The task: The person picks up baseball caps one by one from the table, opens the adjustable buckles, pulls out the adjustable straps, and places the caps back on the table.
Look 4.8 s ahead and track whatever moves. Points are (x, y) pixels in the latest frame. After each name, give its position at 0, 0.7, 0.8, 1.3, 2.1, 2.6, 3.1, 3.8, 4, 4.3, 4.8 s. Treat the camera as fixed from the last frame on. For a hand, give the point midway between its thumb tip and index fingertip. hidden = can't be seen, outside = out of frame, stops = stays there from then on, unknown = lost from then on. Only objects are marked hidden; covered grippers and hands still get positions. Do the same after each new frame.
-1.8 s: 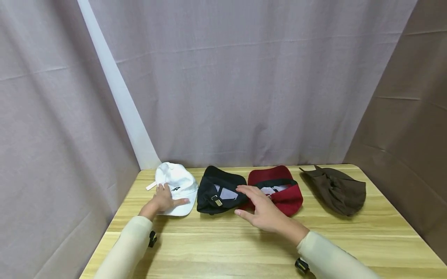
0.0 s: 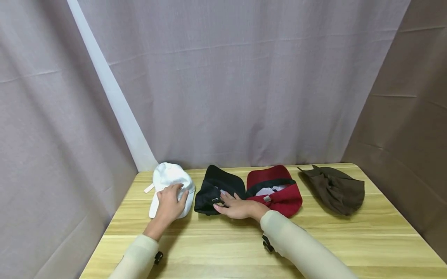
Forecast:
black baseball cap: (219, 191) (218, 194) (219, 198) (223, 212) (230, 221) (228, 221) (229, 220) (224, 219) stops
left hand: (193, 187) (195, 184) (196, 183) (221, 189) (232, 206) (234, 203) (235, 201) (230, 197) (228, 194) (230, 199) (233, 202)
right hand: (224, 201) (225, 197) (226, 196) (231, 202) (237, 207) (238, 205) (232, 199) (232, 197) (234, 195) (233, 195) (232, 203)

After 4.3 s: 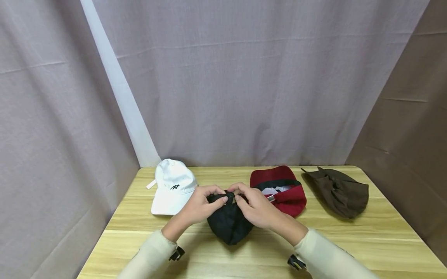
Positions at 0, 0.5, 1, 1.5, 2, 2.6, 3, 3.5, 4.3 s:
left hand: (236, 198) (238, 201) (240, 201) (241, 204) (241, 205) (239, 201) (242, 201) (241, 202) (239, 207)
right hand: (238, 194) (237, 203) (239, 204) (241, 206) (242, 207) (239, 204) (239, 205) (240, 207) (241, 209)

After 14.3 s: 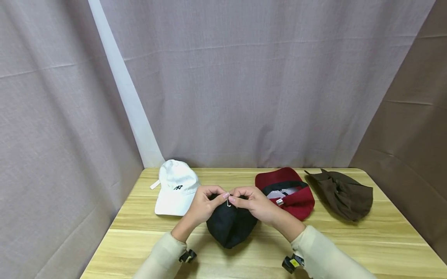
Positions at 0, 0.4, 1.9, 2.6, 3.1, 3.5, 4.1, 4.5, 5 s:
right hand: (239, 202) (239, 206) (241, 203) (236, 203) (231, 204) (235, 205) (235, 204) (234, 203) (230, 204)

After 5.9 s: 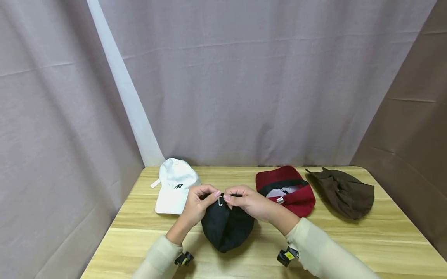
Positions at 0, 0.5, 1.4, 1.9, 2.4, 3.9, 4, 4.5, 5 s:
black baseball cap: (228, 222) (227, 222) (220, 221) (222, 220) (225, 220) (220, 217) (221, 218) (220, 218) (225, 217)

